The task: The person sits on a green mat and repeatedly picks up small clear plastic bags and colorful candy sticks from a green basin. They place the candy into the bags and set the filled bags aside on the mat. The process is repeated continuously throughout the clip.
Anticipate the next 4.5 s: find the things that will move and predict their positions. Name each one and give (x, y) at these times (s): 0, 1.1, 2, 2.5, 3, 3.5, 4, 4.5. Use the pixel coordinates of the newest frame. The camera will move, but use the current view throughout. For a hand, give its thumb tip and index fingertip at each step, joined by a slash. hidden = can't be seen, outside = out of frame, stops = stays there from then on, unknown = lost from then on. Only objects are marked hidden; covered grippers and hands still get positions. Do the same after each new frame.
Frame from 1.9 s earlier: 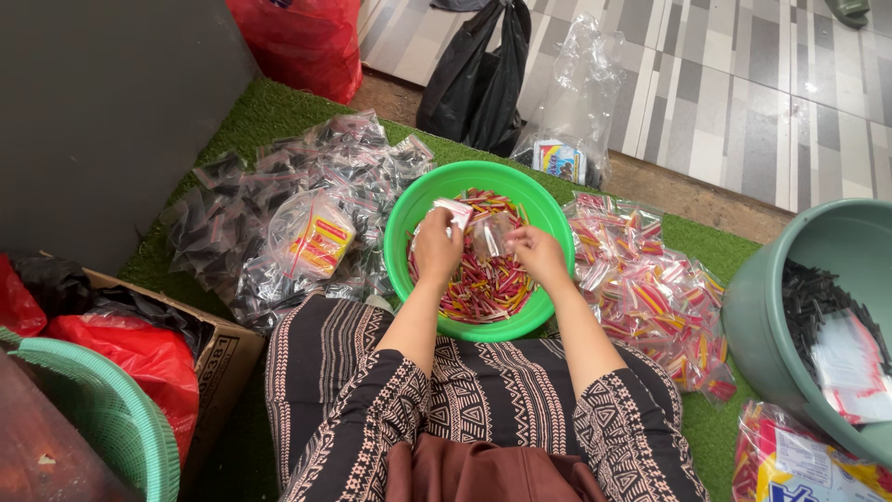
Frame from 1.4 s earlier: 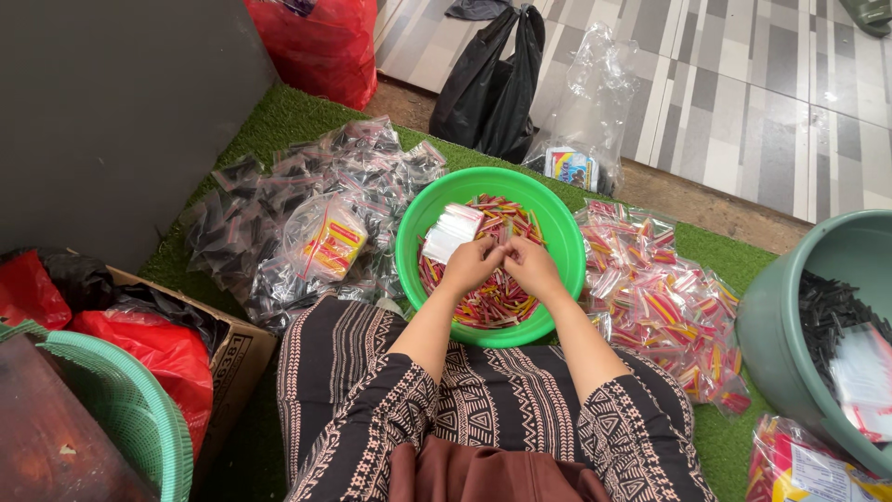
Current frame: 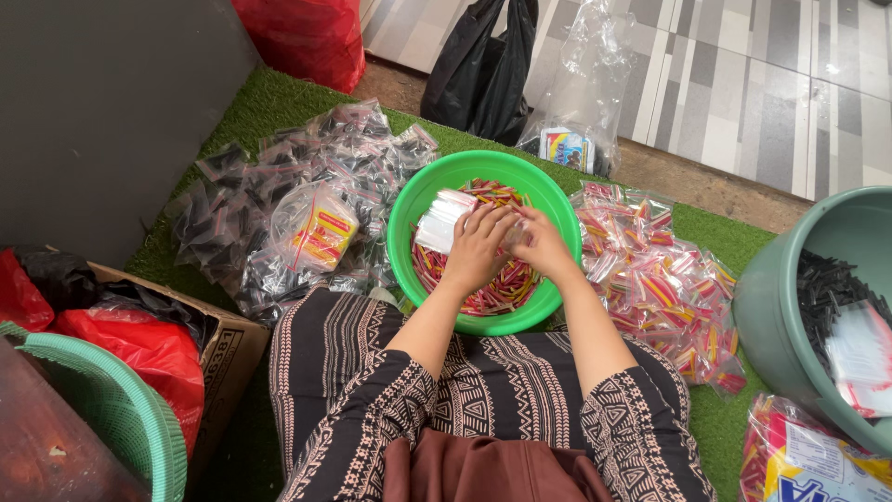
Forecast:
small clear zip bag: (513, 234) (486, 227) stops
left hand: (507, 255)/(514, 219) (500, 241)/(485, 213) (505, 237)/(489, 207) (509, 246)/(492, 215) (507, 243)/(490, 219) (506, 245)/(488, 216) (508, 248)/(489, 215) (509, 247)/(490, 208)
right hand: (505, 245)/(506, 219) (523, 252)/(525, 249) (508, 261)/(494, 251) (519, 231)/(523, 211) (507, 252)/(501, 243) (519, 226)/(523, 220) (521, 236)/(521, 229) (518, 275)/(514, 268)

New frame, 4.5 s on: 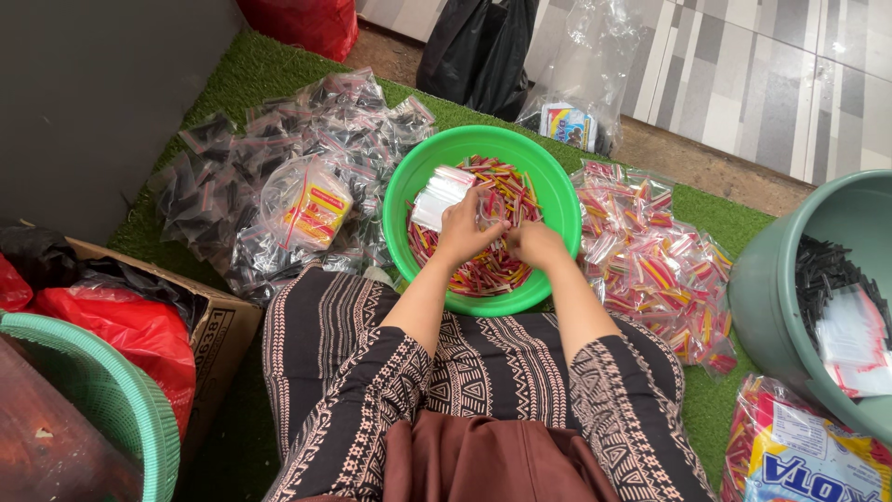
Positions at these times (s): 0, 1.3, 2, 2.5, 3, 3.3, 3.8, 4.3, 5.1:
small clear zip bag: (489, 206) (483, 226) (477, 196) (479, 197) (493, 211) stops
yellow candy stick: hidden hidden hidden (523, 228) (522, 193) (506, 209) hidden hidden hidden
left hand: (506, 226)/(487, 186) (494, 194)/(471, 181) (492, 204)/(475, 183) (500, 206)/(476, 183) (508, 234)/(488, 196) (514, 239)/(493, 199) (512, 232)/(490, 200) (503, 217)/(484, 197) (508, 231)/(492, 198)
right hand: (513, 254)/(510, 248) (483, 254)/(486, 249) (530, 281)/(517, 269) (521, 224)/(518, 224) (542, 194)/(533, 190) (515, 216)/(512, 205) (525, 208)/(523, 195) (504, 267)/(502, 261) (502, 220)/(502, 216)

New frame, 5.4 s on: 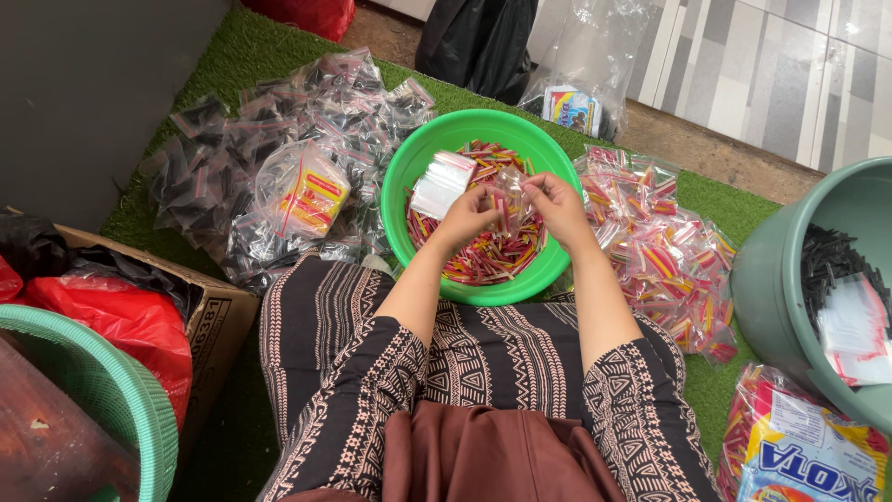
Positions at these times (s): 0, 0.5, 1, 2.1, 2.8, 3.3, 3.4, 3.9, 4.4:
small clear zip bag: (510, 199) (507, 200) (486, 181) (488, 184) (478, 181) (481, 184) (482, 184) (495, 189) (495, 188)
left hand: (502, 209)/(505, 196) (499, 195)/(503, 198) (473, 176)/(472, 174) (471, 174)/(477, 175) (468, 170)/(464, 172) (466, 172)/(470, 170) (467, 173)/(473, 168) (486, 183)/(492, 167) (484, 179)/(491, 162)
right hand: (526, 187)/(522, 187) (523, 196)/(520, 191) (505, 235)/(503, 224) (520, 233)/(523, 232) (491, 215)/(501, 202) (496, 211)/(501, 202) (496, 211)/(501, 205) (535, 171)/(535, 166) (539, 171)/(534, 165)

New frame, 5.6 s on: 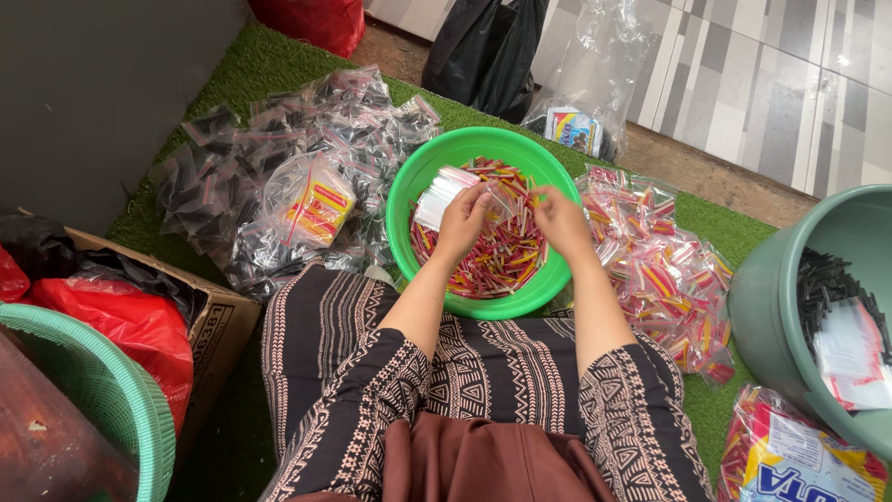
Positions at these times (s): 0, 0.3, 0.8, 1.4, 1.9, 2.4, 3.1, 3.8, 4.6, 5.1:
small clear zip bag: (499, 205) (504, 207) (501, 204) (498, 213) (551, 194) (615, 205) hidden hidden hidden hidden
small clear zip bag: hidden hidden hidden hidden hidden (453, 187) (488, 208) (495, 208) stops
left hand: (488, 196)/(493, 184) (493, 201)/(499, 187) (489, 192)/(491, 188) (497, 204)/(498, 205) (445, 201)/(445, 185) (448, 198)/(442, 197) (467, 182)/(465, 183) (496, 215)/(496, 222) (498, 209)/(500, 213) (500, 212)/(495, 219)
right hand: (539, 213)/(536, 196) (515, 197)/(518, 183) (519, 206)/(520, 197) (501, 208)/(508, 188) (581, 193)/(595, 169) (625, 211)/(638, 194) (500, 217)/(499, 221) (500, 223)/(507, 228) (501, 220)/(505, 224) (509, 212)/(501, 206)

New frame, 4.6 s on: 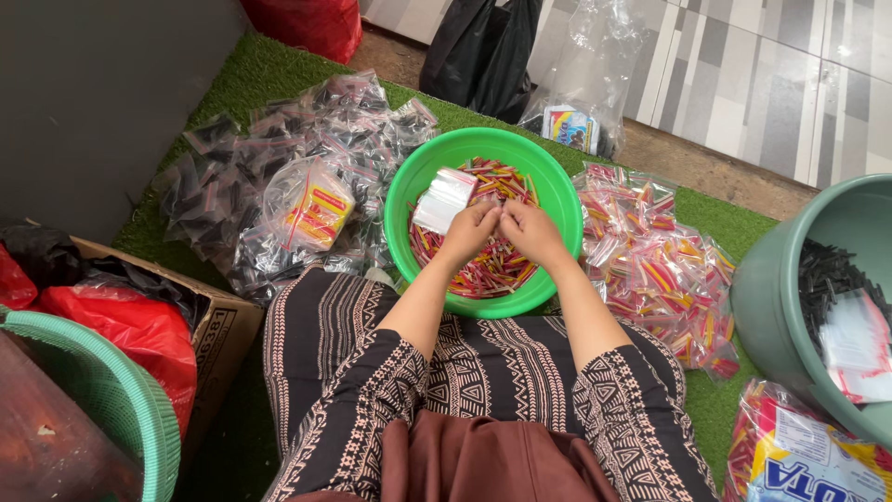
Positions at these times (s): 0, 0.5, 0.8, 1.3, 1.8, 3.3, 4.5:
small clear zip bag: (499, 208) (495, 204) (515, 218) (486, 210) (491, 214) stops
left hand: (498, 209)/(500, 213) (500, 212)/(495, 219) (508, 238)/(510, 201) (495, 222)/(485, 199) (502, 231)/(495, 201) stops
right hand: (501, 220)/(506, 224) (508, 212)/(501, 206) (519, 231)/(518, 207) (517, 259)/(516, 248) (534, 195)/(541, 177) (528, 194)/(526, 187) (506, 206)/(504, 196)

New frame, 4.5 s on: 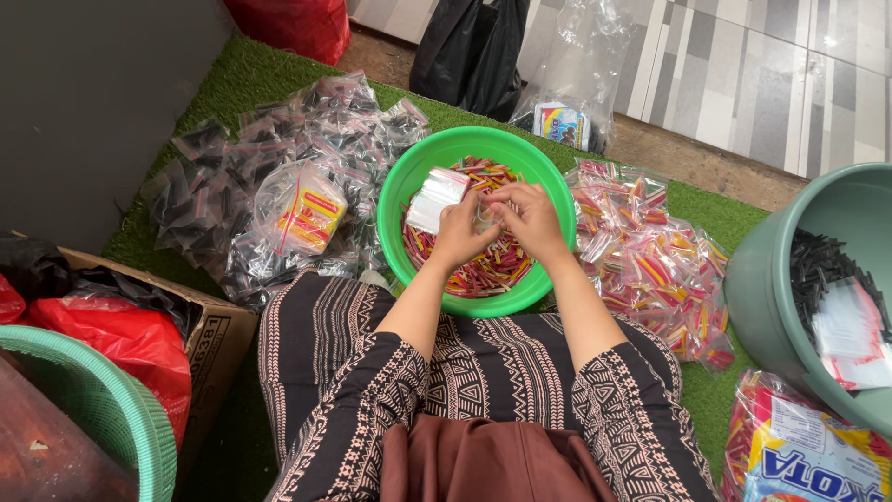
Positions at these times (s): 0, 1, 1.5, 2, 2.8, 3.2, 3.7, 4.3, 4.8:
small clear zip bag: (486, 215) (478, 200) (480, 201) (485, 206) (485, 204) (490, 209) (487, 205) (478, 197) (471, 197)
left hand: (501, 228)/(487, 202) (497, 214)/(469, 181) (496, 212)/(481, 176) (498, 221)/(482, 182) (499, 221)/(482, 183) (499, 229)/(486, 188) (498, 223)/(483, 180) (493, 210)/(473, 172) (487, 205)/(470, 167)
right hand: (499, 204)/(497, 194) (492, 235)/(495, 224) (515, 239)/(519, 215) (540, 204)/(536, 197) (511, 236)/(503, 227) (521, 200)/(529, 178) (499, 215)/(498, 206) (496, 223)/(494, 219) (491, 203)/(488, 199)

